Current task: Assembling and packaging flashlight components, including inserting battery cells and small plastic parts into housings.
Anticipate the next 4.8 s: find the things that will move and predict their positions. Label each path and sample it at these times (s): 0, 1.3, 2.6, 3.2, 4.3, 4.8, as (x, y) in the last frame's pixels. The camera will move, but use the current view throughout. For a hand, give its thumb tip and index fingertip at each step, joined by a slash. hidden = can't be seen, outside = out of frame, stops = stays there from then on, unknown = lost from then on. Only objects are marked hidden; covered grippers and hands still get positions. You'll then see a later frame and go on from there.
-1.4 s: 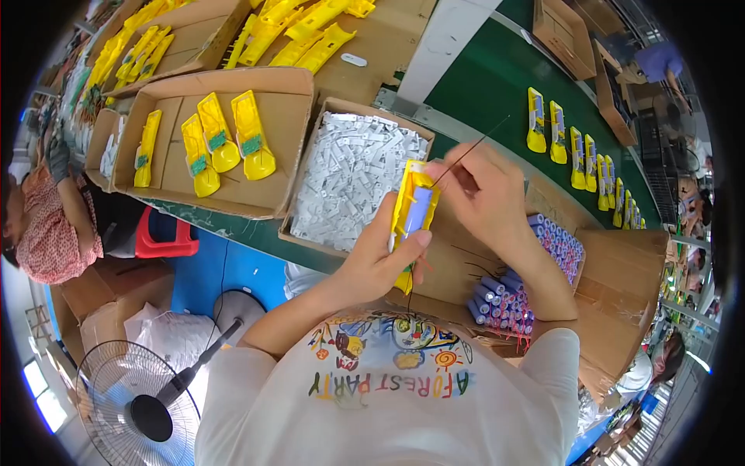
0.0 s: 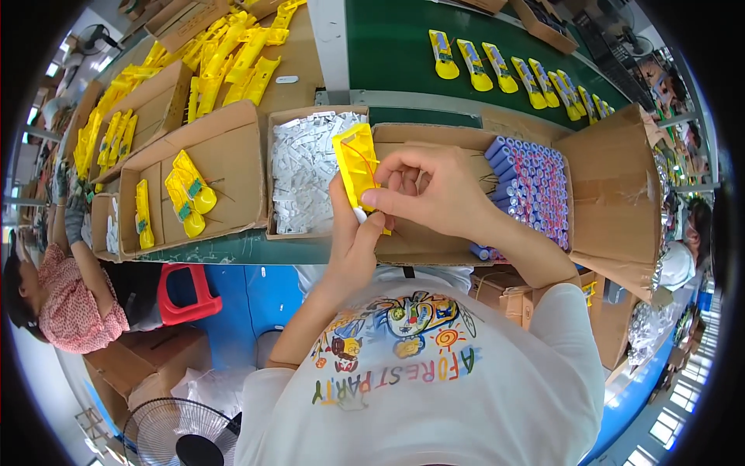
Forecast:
yellow flashlight housing: (362, 178) (384, 220) (318, 232) (397, 127) (437, 61) (437, 61)
yellow flashlight housing: (194, 182) (194, 182) (194, 182) (194, 182) (348, 176) (383, 194)
purple battery cell: hidden (381, 193) (309, 215) (404, 102) (436, 53) (436, 53)
left hand: (378, 216)/(359, 163) (394, 226)/(387, 189) (324, 223)/(330, 203) (310, 218)/(313, 190) (364, 209)/(334, 164) (390, 232)/(371, 177)
right hand: (379, 197)/(378, 175) (412, 239)/(387, 218) (348, 184)/(339, 178) (405, 70)/(392, 63) (360, 190)/(362, 173) (359, 111)/(366, 157)

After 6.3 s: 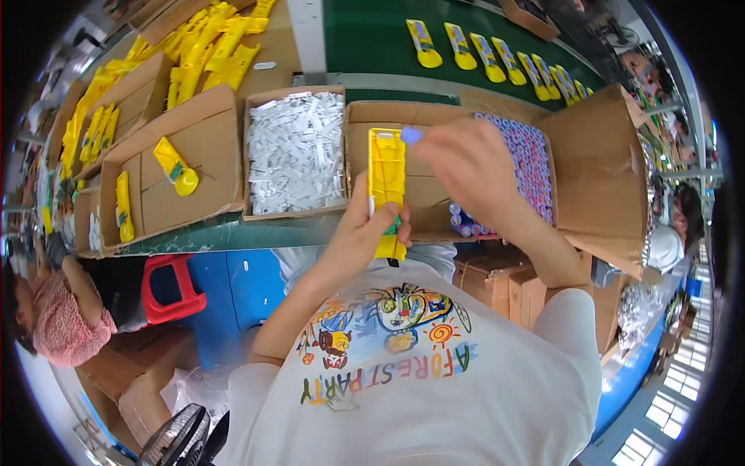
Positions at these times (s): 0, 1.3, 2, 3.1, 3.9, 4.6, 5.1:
yellow flashlight housing: (388, 193) (311, 196) (320, 189) (429, 48) stops
yellow flashlight housing: (176, 165) (176, 165) (176, 165) (302, 159) (370, 194) (263, 206) (313, 204)
purple battery cell: (412, 136) (331, 173) (343, 172) (427, 40) stops
purple battery cell: hidden hidden hidden hidden (439, 152) (259, 190) (319, 183)
left hand: (396, 206)/(396, 173) (310, 195)/(307, 175) (318, 196)/(316, 173) (319, 184)/(305, 146) (385, 213)/(375, 181) (265, 209)/(256, 186) (299, 221)/(299, 182)
right hand: (439, 158)/(430, 136) (307, 145)/(295, 137) (303, 131)/(311, 121) (332, 162)/(324, 153) (447, 181)/(438, 163) (303, 146)/(294, 131) (307, 139)/(298, 136)

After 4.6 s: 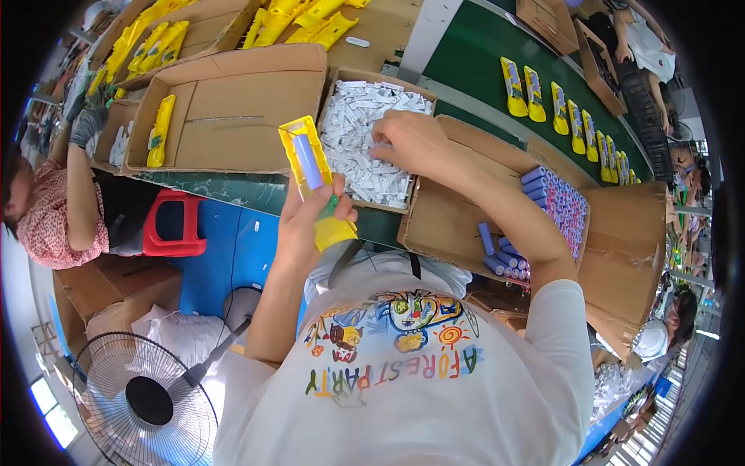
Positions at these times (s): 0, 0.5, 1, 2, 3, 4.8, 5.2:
yellow flashlight housing: (317, 182) (361, 197) (375, 199) (520, 81) stops
yellow flashlight housing: (160, 130) (160, 130) (160, 130) (160, 130) (422, 171) (339, 191) (366, 195)
purple battery cell: (309, 162) (366, 177) (382, 182) (519, 72) stops
purple battery cell: hidden hidden hidden hidden hidden (339, 172) (371, 177)
small white plastic piece: hidden (386, 135) (370, 148) hidden hidden hidden hidden
left hand: (328, 188)/(323, 161) (359, 212)/(365, 172) (380, 201)/(380, 179) (141, 155)/(125, 153) (420, 193)/(424, 157) (319, 185)/(351, 181) (379, 197)/(376, 179)
right hand: (376, 137)/(372, 119) (392, 134)/(381, 128) (378, 157)/(386, 129) (495, 48)/(492, 46) (450, 176)/(439, 182) (391, 146)/(382, 137) (394, 156)/(393, 124)

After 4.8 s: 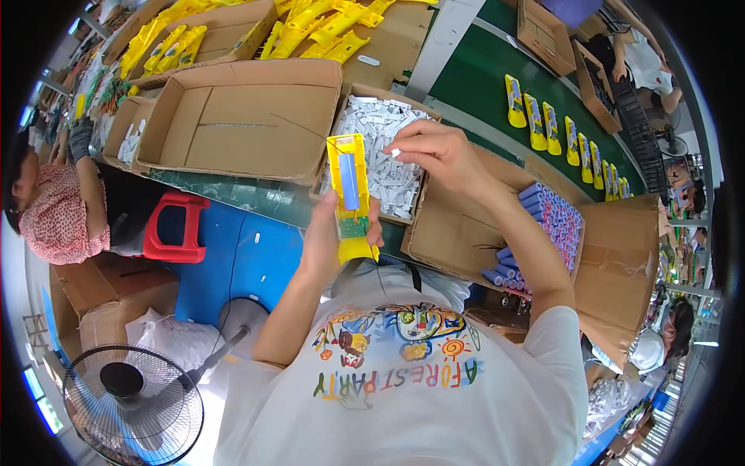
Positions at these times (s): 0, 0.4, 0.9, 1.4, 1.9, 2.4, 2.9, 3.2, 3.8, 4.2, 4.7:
yellow flashlight housing: (352, 197) (377, 203) (396, 210) (418, 228) (433, 228) (452, 198) (498, 98) (502, 102) (526, 106) stops
purple battery cell: (349, 182) (380, 188) (399, 206) (418, 226) (432, 228) (454, 186) (500, 89) (504, 93) (518, 96) (529, 100) (529, 100)
small white plastic piece: (393, 153) (393, 158) (412, 172) (434, 164) (454, 157) (471, 151) hidden hidden hidden hidden hidden
large shallow cardboard tray: (241, 120) (241, 120) (241, 120) (241, 120) (241, 120) (241, 120) (241, 120) (241, 120) (241, 120) (223, 129) (167, 13)
left hand: (332, 190)/(362, 190) (389, 206)/(385, 189) (401, 225)/(395, 197) (424, 246)/(420, 214) (439, 246)/(437, 219) (465, 206)/(464, 196) (411, 190)/(418, 175) (406, 186)/(413, 174) (214, 185)/(184, 198) (196, 185)/(190, 179) (180, 62)/(166, 81)
right hand: (401, 159)/(393, 150) (404, 167)/(405, 138) (407, 158)/(397, 162) (427, 163)/(417, 193) (450, 177)/(431, 198) (485, 142)/(456, 157) (505, 69)/(502, 68) (511, 80)/(504, 76) (504, 16)/(479, 2) (439, 6)/outside (432, 15)/outside

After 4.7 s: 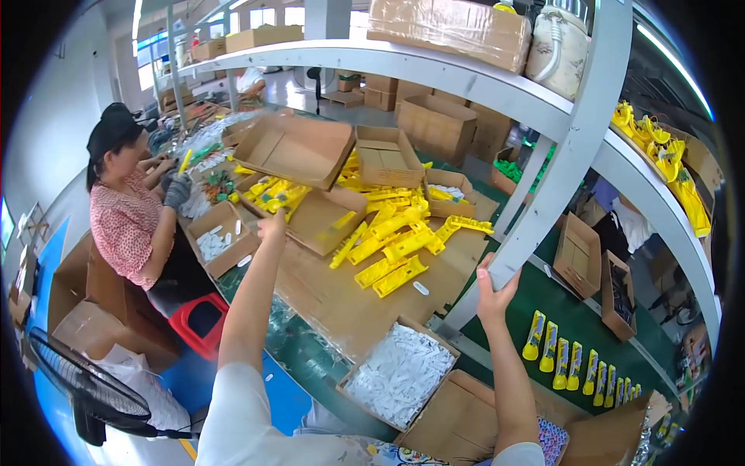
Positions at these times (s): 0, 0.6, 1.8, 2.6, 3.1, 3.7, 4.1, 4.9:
yellow flashlight housing: hidden hidden hidden (411, 397) (423, 409) (431, 436) (383, 404) (396, 412)
purple battery cell: hidden hidden hidden hidden hidden (461, 417) (390, 390) (406, 401)
large shallow cardboard tray: (293, 149) (313, 183) stops
shallow cardboard tray of yellow housings: (305, 212) (303, 221) (314, 307) stops
left hand: (285, 202)/(267, 208) (257, 245)/(264, 244) (302, 309)/(297, 290) (420, 397)/(427, 395) (424, 420)/(434, 397) (435, 448)/(450, 431) (386, 419)/(399, 395) (406, 414)/(412, 398)
right hand: (481, 269)/(502, 247) (485, 270)/(506, 250) (474, 387)/(478, 362) (438, 431)/(430, 419) (433, 432)/(441, 429) (468, 445)/(471, 429) (413, 413)/(409, 395) (429, 378)/(436, 374)

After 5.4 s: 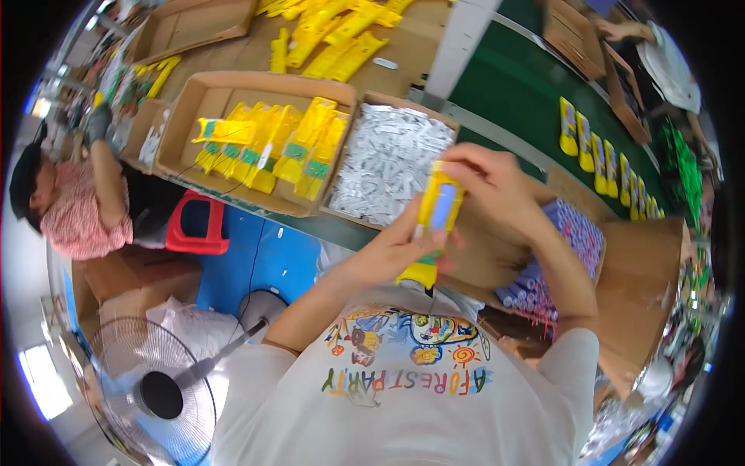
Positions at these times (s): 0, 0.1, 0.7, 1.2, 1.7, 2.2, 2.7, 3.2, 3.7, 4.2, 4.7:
yellow flashlight housing: (433, 224) (495, 156) (564, 135) stops
yellow flashlight housing: (304, 140) (304, 140) (335, 132) (409, 192) (427, 206) (438, 225) (454, 248) (346, 205) (383, 221) (402, 218) (557, 100)
purple battery cell: (442, 207) (514, 138) (567, 128) stops
purple battery cell: hidden hidden hidden hidden hidden (546, 250) (468, 227) (341, 181) (385, 197) (407, 203) (566, 89)
small white plastic piece: hidden hidden hidden hidden hidden hidden hidden hidden (424, 150) (409, 164) hidden
left hand: (442, 232)/(450, 213) (382, 184)/(398, 171) (342, 157)/(347, 116) (406, 192)/(422, 167) (426, 219)/(427, 176) (439, 249)/(450, 222) (458, 259)/(466, 233) (337, 206)/(357, 186) (385, 222)/(391, 201) (408, 222)/(411, 207) (322, 162)/(325, 139)
right hand: (449, 171)/(444, 165) (532, 106)/(518, 97) (487, 139)/(480, 132) (432, 235)/(426, 225) (439, 228)/(450, 226) (546, 258)/(553, 250) (482, 267)/(467, 248) (420, 181)/(419, 171) (425, 155)/(424, 146) (421, 167)/(442, 172) (574, 80)/(571, 76)

